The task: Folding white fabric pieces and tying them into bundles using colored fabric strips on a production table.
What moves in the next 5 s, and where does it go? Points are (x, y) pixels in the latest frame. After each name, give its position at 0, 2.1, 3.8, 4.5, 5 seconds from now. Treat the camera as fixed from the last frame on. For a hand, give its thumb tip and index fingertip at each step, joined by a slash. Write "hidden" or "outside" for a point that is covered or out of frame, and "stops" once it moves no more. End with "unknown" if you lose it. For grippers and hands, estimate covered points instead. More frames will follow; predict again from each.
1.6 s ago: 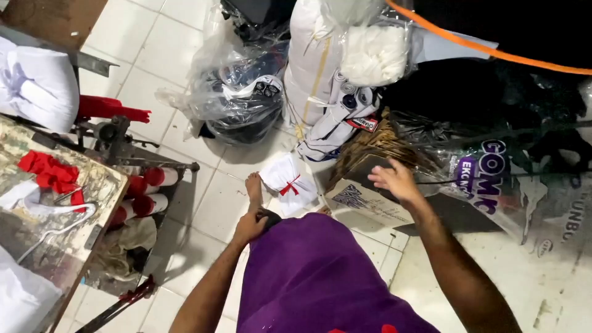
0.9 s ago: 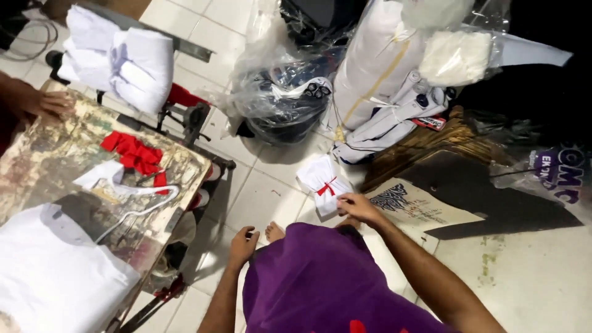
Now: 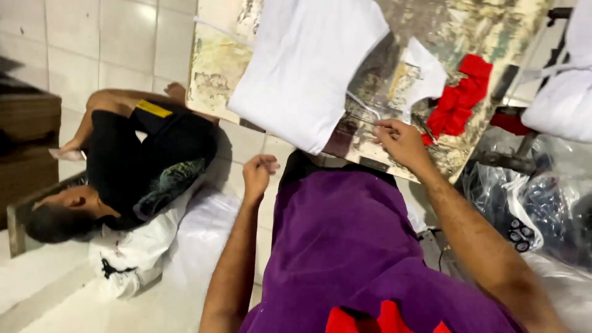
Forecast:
large stack of folded white fabric: (305, 67) outside (360, 13) stops
long white fabric strip: (407, 97) (407, 97) (439, 135) outside (305, 92)
left hand: (267, 166)/(276, 159) (235, 56)/(226, 55) (299, 85)/(298, 77) outside (153, 49)/(161, 57)
right hand: (377, 131)/(376, 124) outside unknown

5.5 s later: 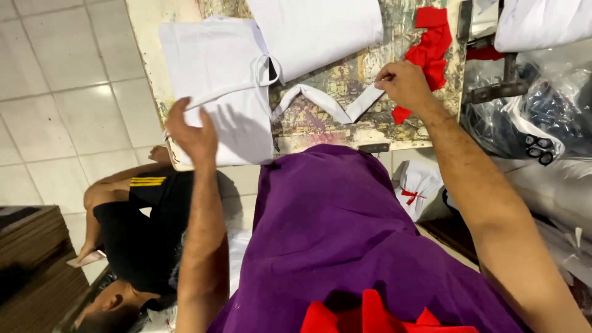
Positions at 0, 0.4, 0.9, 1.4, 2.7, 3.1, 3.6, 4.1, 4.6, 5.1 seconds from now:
long white fabric strip: (282, 104) (379, 98) (340, 94) (313, 119) (393, 133) (342, 136) (309, 131) (287, 105) (225, 116) (253, 121)
left hand: (202, 110)/(191, 100) (347, 106)/(357, 55) (298, 54)/(313, 45) (279, 69)/(291, 72) (295, 89)/(294, 96) (300, 108)/(298, 105) (341, 182)/(352, 172) (188, 95)/(191, 102) (233, 106)/(228, 106) (246, 112)/(243, 122)
right hand: (376, 84)/(377, 82) (362, 65)/(363, 59) (314, 51)/(314, 16) (340, 63)/(342, 55) (554, 261)/(545, 263) (427, 198)/(407, 176) (360, 142)/(361, 138) (356, 129)/(352, 108) (244, 116)/(242, 109) (277, 112)/(276, 107)

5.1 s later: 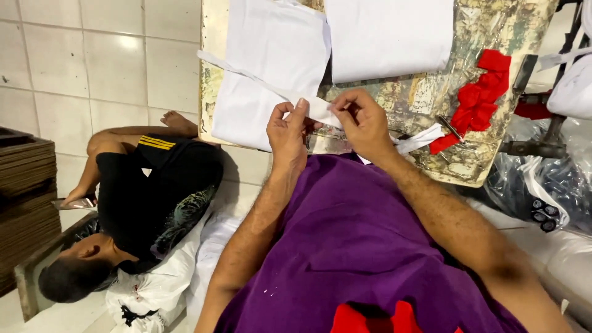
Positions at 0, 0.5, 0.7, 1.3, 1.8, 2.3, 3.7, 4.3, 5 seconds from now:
long white fabric strip: (319, 111) (324, 124) (333, 132) (309, 128) (295, 145) (307, 109) (265, 92) (279, 100) (269, 75)
black marker pen: (450, 129) (450, 129) (450, 129) (450, 129) (450, 129) (450, 129) (450, 129) (450, 129) (464, 135)
left hand: (302, 101)/(294, 111) (317, 119)/(315, 118) (322, 119)/(326, 132) (290, 114)/(306, 123) (316, 157)/(314, 147) (277, 143)/(281, 158) (208, 72)/(208, 80) (272, 85)/(271, 71) (416, 133)/(412, 112)
right hand: (334, 109)/(335, 104) (333, 125)/(329, 126) (336, 119)/(329, 136) (338, 117)/(335, 127) (289, 135)/(284, 136) (336, 83)/(313, 63) (282, 108)/(284, 110) (443, 129)/(453, 122) (455, 132)/(460, 133)

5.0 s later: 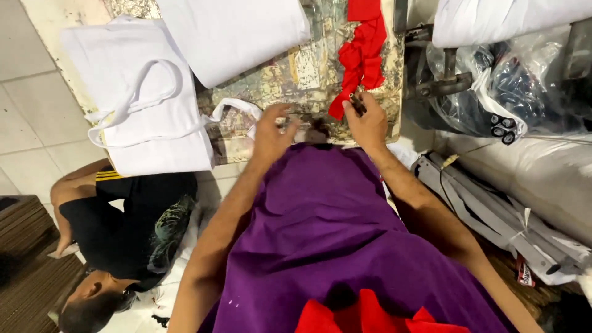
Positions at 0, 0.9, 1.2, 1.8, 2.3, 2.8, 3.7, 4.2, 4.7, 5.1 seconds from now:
red fabric strip: (363, 54) (314, 105) (347, 103) (345, 94) (335, 106) (330, 113) (328, 117) stops
black marker pen: (357, 104) (380, 81) (441, 100) (330, 120) (329, 128) (296, 138) (293, 136) (298, 140) (296, 135) (293, 135)
left hand: (297, 124)/(287, 103) (230, 187)/(227, 187) (230, 148)/(232, 160) (276, 110)/(273, 98) (275, 113)/(272, 113) (278, 119)/(297, 117) (275, 123)/(298, 112) (275, 121)/(298, 111) (279, 118)/(295, 111) (283, 118)/(293, 108)
right hand: (345, 105)/(352, 104) (368, 68)/(365, 65) (407, 92)/(403, 86) (325, 111)/(318, 109) (313, 118)/(315, 116) (283, 126)/(286, 127) (286, 124)/(285, 126) (289, 126)/(290, 126) (283, 120)/(289, 122) (285, 122)/(285, 123)

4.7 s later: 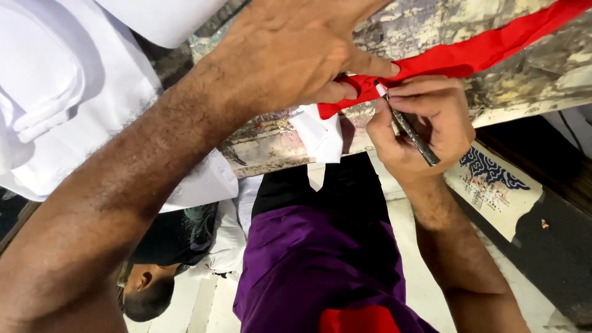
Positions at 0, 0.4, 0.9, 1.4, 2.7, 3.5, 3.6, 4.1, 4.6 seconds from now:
red fabric strip: (462, 56) (453, 57) (451, 59) (451, 59) (470, 53) (489, 43) (491, 42) (490, 33) (496, 34)
black marker pen: (407, 126) (393, 125) (394, 135) (398, 125) (414, 128) (480, 129) (464, 124) (448, 109) (469, 112)
left hand: (362, 91)/(407, 66) (373, 89)/(400, 57) (355, 84)/(393, 59) (356, 82)/(396, 60) (356, 87)/(406, 63) (424, 79)/(454, 44) (405, 83)/(444, 63) (396, 89)/(453, 53) (388, 95)/(459, 53)
right hand: (378, 97)/(399, 104) (379, 96)/(386, 105) (382, 107)/(385, 118) (387, 94)/(393, 107) (386, 96)/(402, 111) (442, 92)/(457, 103) (431, 89)/(446, 103) (423, 76)/(431, 89) (441, 77)/(455, 91)

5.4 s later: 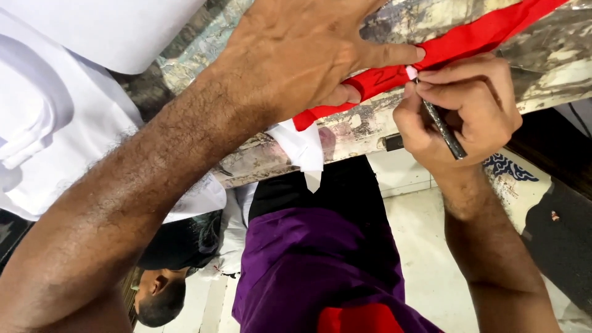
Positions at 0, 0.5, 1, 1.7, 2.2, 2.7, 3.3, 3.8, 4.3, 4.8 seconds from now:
large stack of folded white fabric: (113, 26) (113, 26) (113, 26) (113, 26) (113, 26) (113, 26) (113, 26) outside hidden hidden
long white fabric strip: (28, 143) (28, 143) (28, 143) (28, 143) (28, 143) (85, 181) hidden hidden outside hidden
red fabric strip: (458, 42) (458, 43) (457, 43) outside outside outside outside outside outside hidden
black marker pen: (437, 115) (432, 120) (436, 123) outside outside outside outside outside hidden hidden
left hand: (370, 93)/(432, 43) (368, 96)/(427, 47) (371, 89)/(421, 46) (191, 266)/(203, 247) (157, 245)/(172, 251) (115, 222)/(100, 221) outside unknown
right hand: (420, 81)/(427, 95) (409, 85)/(420, 99) (410, 92)/(428, 100) outside (382, 111)/(374, 94) (314, 65)/(292, 34) unknown

